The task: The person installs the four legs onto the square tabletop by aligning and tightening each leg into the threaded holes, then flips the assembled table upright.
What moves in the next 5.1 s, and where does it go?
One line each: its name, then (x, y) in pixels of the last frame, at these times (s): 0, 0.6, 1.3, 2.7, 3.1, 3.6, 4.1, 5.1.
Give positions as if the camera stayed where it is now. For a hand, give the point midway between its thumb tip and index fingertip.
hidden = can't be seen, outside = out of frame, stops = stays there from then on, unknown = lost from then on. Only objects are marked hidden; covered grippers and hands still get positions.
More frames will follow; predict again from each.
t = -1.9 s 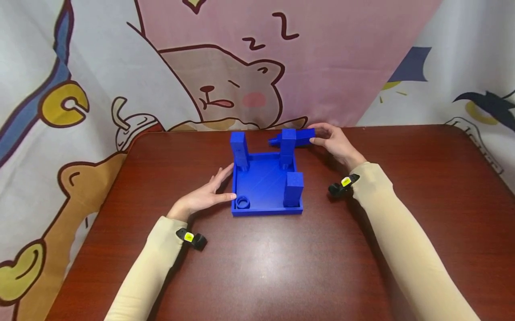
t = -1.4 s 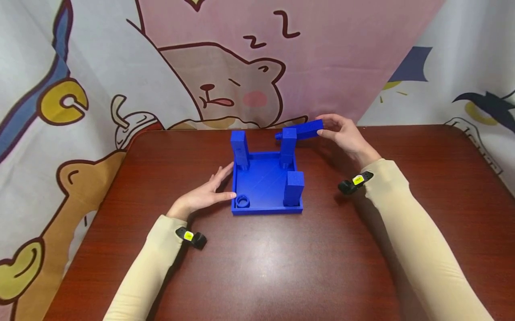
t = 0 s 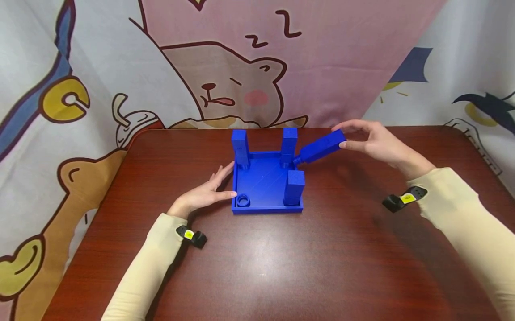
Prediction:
blue square table leg with threaded tip: (319, 148) (308, 156) (277, 166) (242, 189) stops
right hand: (341, 136) (326, 145) (294, 153) (244, 177) (241, 180) (237, 183) (243, 181) (237, 182)

